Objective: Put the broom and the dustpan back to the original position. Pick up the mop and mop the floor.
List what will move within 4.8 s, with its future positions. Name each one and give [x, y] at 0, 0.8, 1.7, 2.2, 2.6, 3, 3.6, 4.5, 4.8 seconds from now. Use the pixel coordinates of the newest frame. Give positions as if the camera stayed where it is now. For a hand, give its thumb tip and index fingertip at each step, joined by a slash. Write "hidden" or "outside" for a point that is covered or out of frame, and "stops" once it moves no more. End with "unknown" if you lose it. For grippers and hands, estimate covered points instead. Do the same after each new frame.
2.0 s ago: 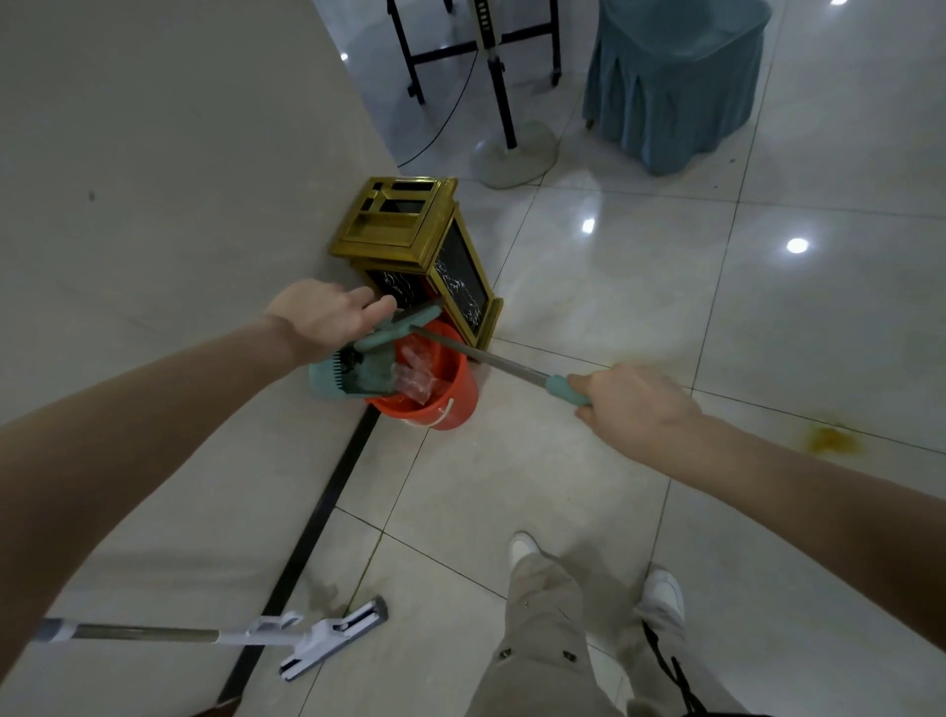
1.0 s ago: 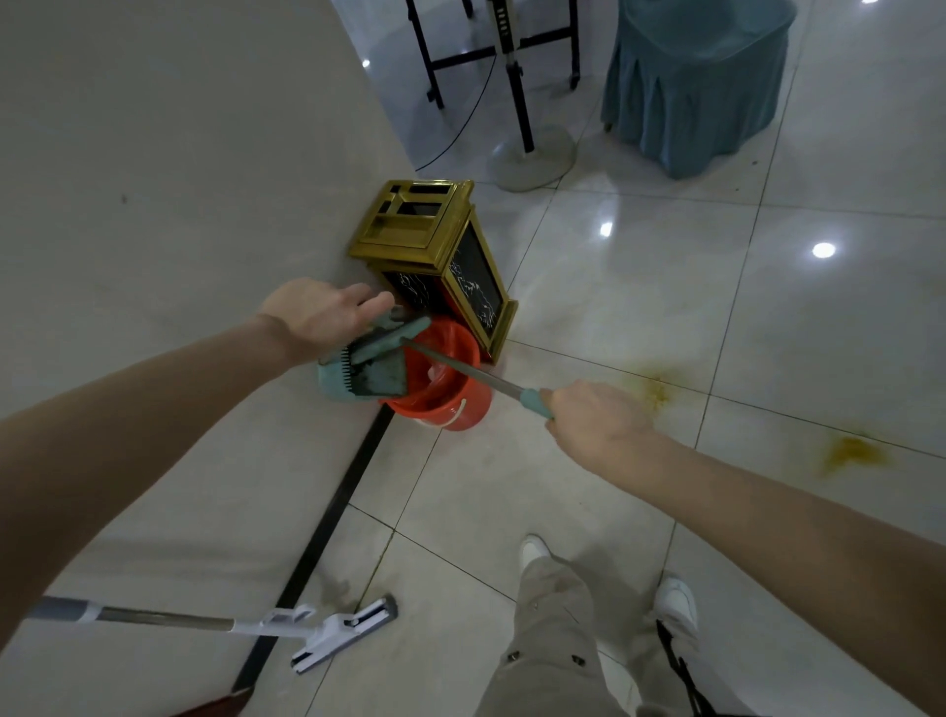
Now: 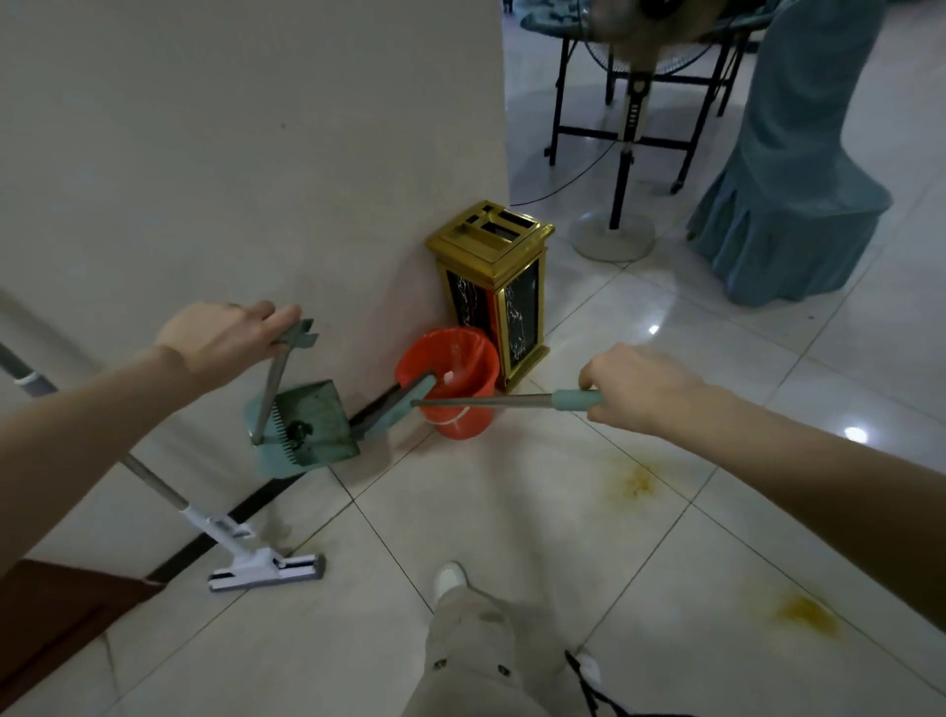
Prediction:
teal long-handled dustpan: [300, 429] [421, 440] [449, 405] [447, 389] [446, 387] [442, 391] [416, 395] hidden hidden
teal broom with metal handle: [488, 401] [458, 400] [450, 317] [436, 292] [427, 282] [421, 282] [373, 293] hidden hidden
white flat mop with metal pole: [27, 377] [27, 377] [27, 377] [27, 377] [27, 377] [27, 377] [27, 377] outside outside
left hand: [277, 344]/[280, 318] [407, 416]/[433, 396] [482, 381]/[483, 356] [483, 347]/[469, 345] [480, 350]/[471, 345] [474, 350]/[474, 341] [384, 346]/[385, 325] [13, 396]/outside [26, 380]/outside
right hand: [589, 401]/[586, 390] [501, 379]/[499, 374] [460, 283]/[469, 266] [437, 269]/[442, 252] [426, 256]/[433, 240] [419, 259]/[424, 242] [366, 237]/[376, 221] [0, 329]/outside outside

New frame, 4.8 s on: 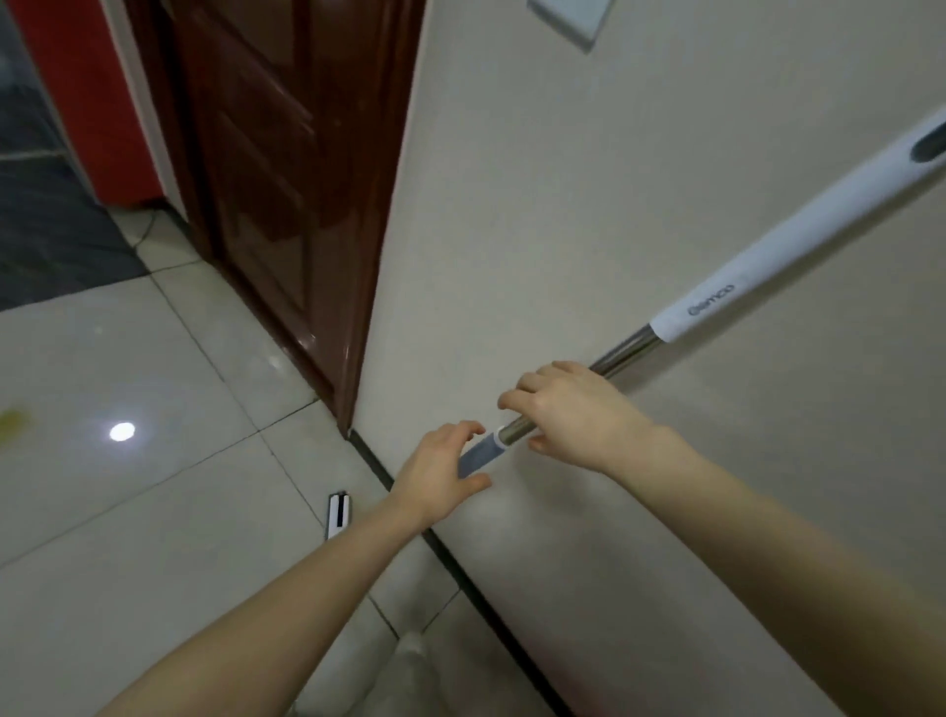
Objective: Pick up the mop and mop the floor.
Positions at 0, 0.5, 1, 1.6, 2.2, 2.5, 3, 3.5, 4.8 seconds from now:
white flat mop with metal pole: [488, 448] [503, 427] [344, 397] [140, 497] [198, 542] [258, 547] [206, 499] outside [124, 423]
left hand: [490, 477]/[481, 430] [506, 449]/[496, 438] [370, 420]/[362, 408] [211, 515]/[224, 495] [226, 560]/[224, 524] [294, 533]/[266, 537] [247, 517]/[230, 509] [41, 416]/[39, 413] [190, 447]/[179, 439]
right hand: [528, 435]/[504, 400] [549, 387]/[539, 394] [403, 353]/[398, 364] [239, 517]/[243, 516] [290, 585]/[245, 555] [365, 595]/[329, 568] [307, 551]/[277, 523] [42, 436]/[28, 414] [226, 467]/[203, 438]

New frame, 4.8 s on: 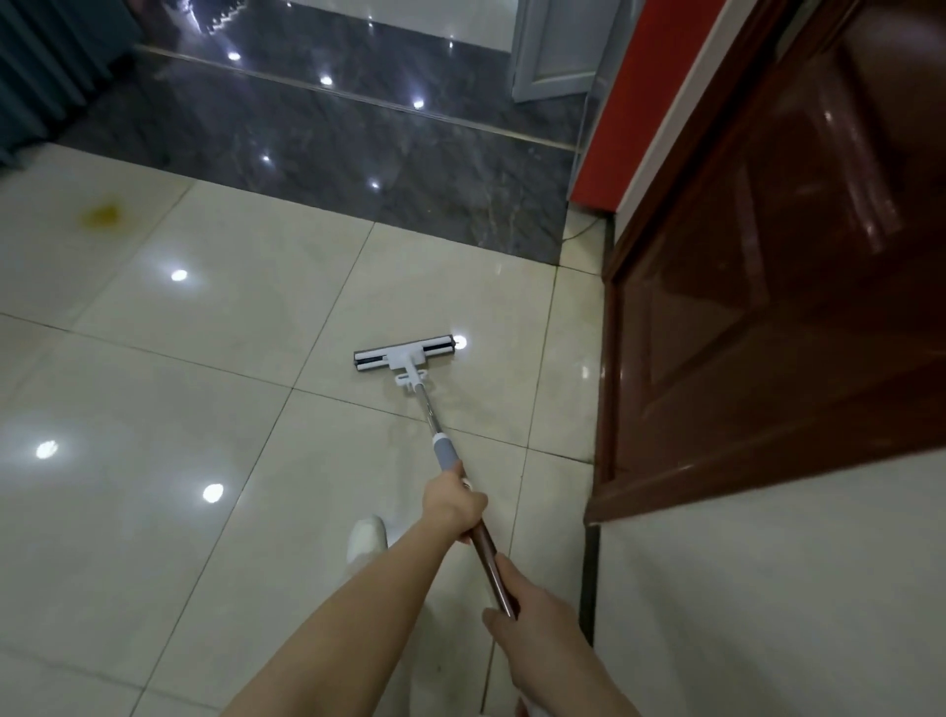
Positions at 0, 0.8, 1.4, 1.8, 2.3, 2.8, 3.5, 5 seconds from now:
white flat mop with metal pole: [451, 463] [368, 207] [349, 247] [304, 328] [187, 273] [92, 164] outside [82, 79]
left hand: [476, 499]/[475, 478] [386, 237]/[385, 236] [378, 285]/[373, 282] [342, 357]/[338, 356] [232, 303]/[230, 303] [135, 193]/[132, 196] [38, 91]/[40, 101] [121, 110]/[117, 112]
right hand: [483, 601]/[490, 534] [375, 250]/[384, 231] [363, 301]/[353, 257] [345, 394]/[319, 375] [226, 311]/[201, 298] [125, 183]/[109, 180] [18, 64]/[6, 62] [90, 86]/[96, 79]

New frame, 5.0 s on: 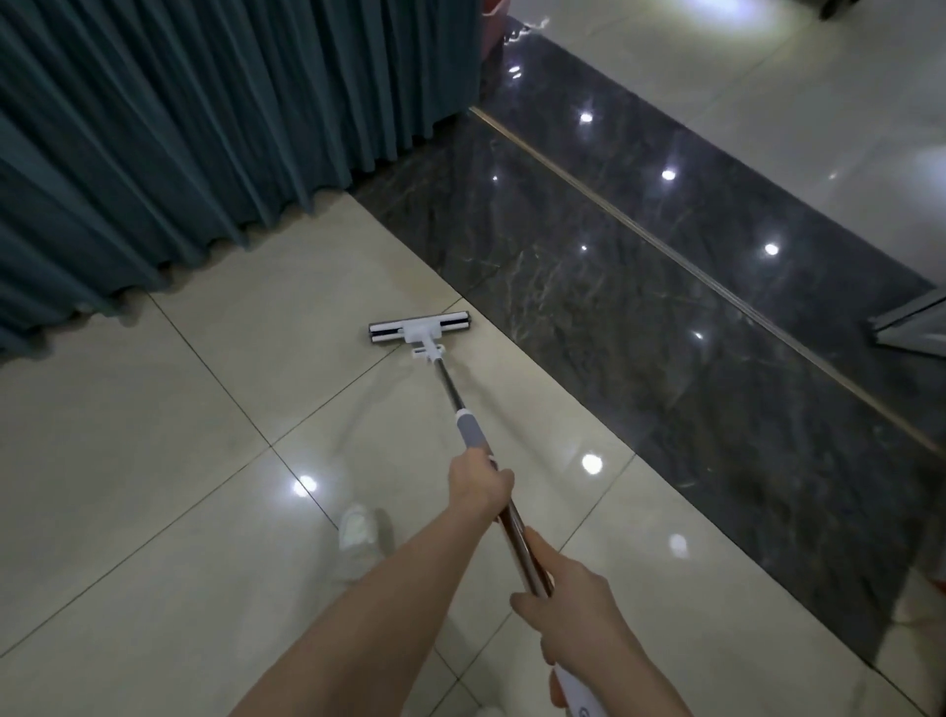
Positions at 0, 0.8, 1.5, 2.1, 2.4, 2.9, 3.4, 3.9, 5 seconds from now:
white flat mop with metal pole: [479, 445] [338, 208] [317, 364] outside outside outside outside outside outside
left hand: [497, 470]/[490, 467] [354, 234]/[351, 232] [346, 389]/[334, 371] outside outside outside outside outside outside
right hand: [517, 594]/[514, 517] [338, 273]/[340, 237] [345, 467]/[329, 404] outside outside outside outside outside outside

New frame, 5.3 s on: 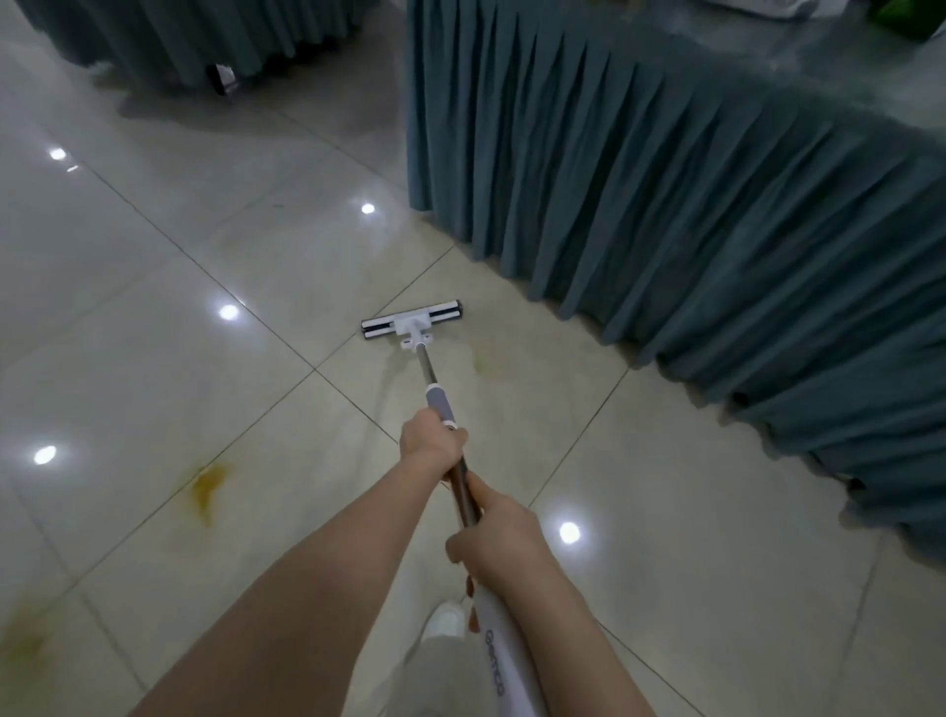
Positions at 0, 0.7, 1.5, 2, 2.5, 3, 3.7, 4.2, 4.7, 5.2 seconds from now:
white flat mop with metal pole: [443, 412] [553, 634] [556, 552] [441, 295] [426, 363] outside outside hidden outside outside
left hand: [458, 431]/[448, 433] [570, 639]/[546, 623] [571, 573]/[557, 560] [460, 313]/[456, 304] [442, 388]/[437, 375] outside outside outside outside outside
right hand: [464, 545]/[450, 467] outside outside/[596, 652] [453, 378]/[448, 328] [437, 478]/[435, 411] outside unknown

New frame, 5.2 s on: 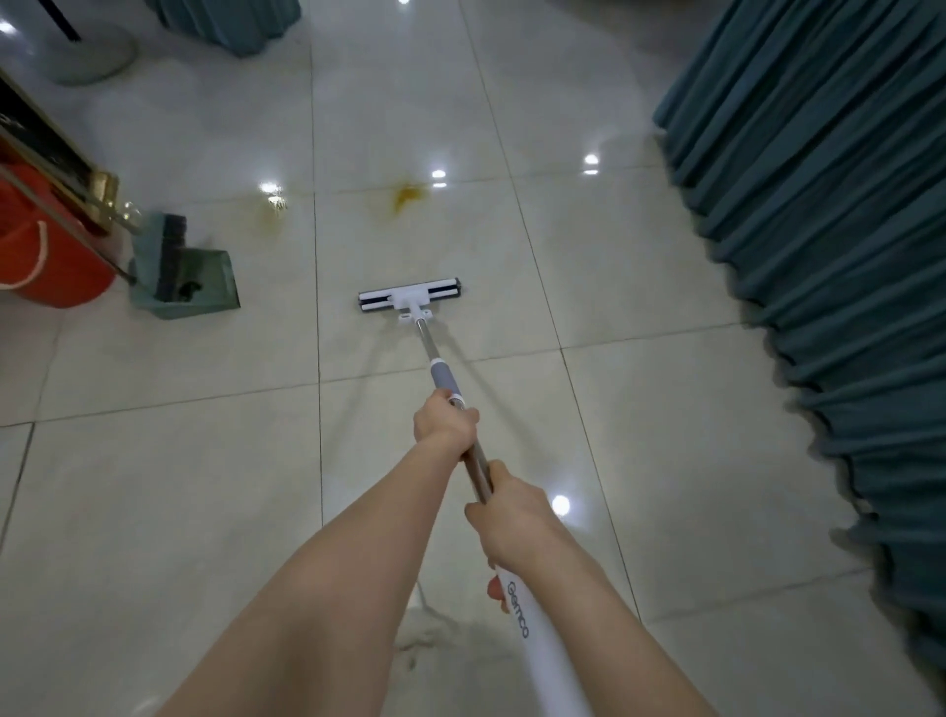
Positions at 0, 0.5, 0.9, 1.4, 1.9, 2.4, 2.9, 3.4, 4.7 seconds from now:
white flat mop with metal pole: [449, 389] [414, 193] [411, 85] [370, 4] [390, 35] [461, 122] [432, 55] outside [308, 180]
left hand: [470, 412]/[456, 397] [434, 227]/[424, 226] [428, 121]/[420, 129] [383, 36]/[378, 44] [406, 73]/[400, 77] [478, 165]/[471, 164] [447, 88]/[441, 91] [386, 4]/[388, 5] [347, 213]/[344, 213]
right hand: [478, 503]/[478, 489] [425, 238]/[425, 231] [426, 106]/[423, 106] [370, 17]/[374, 20] [394, 53]/[399, 52] [461, 139]/[487, 132] [432, 89]/[442, 71] outside [331, 209]/[328, 192]

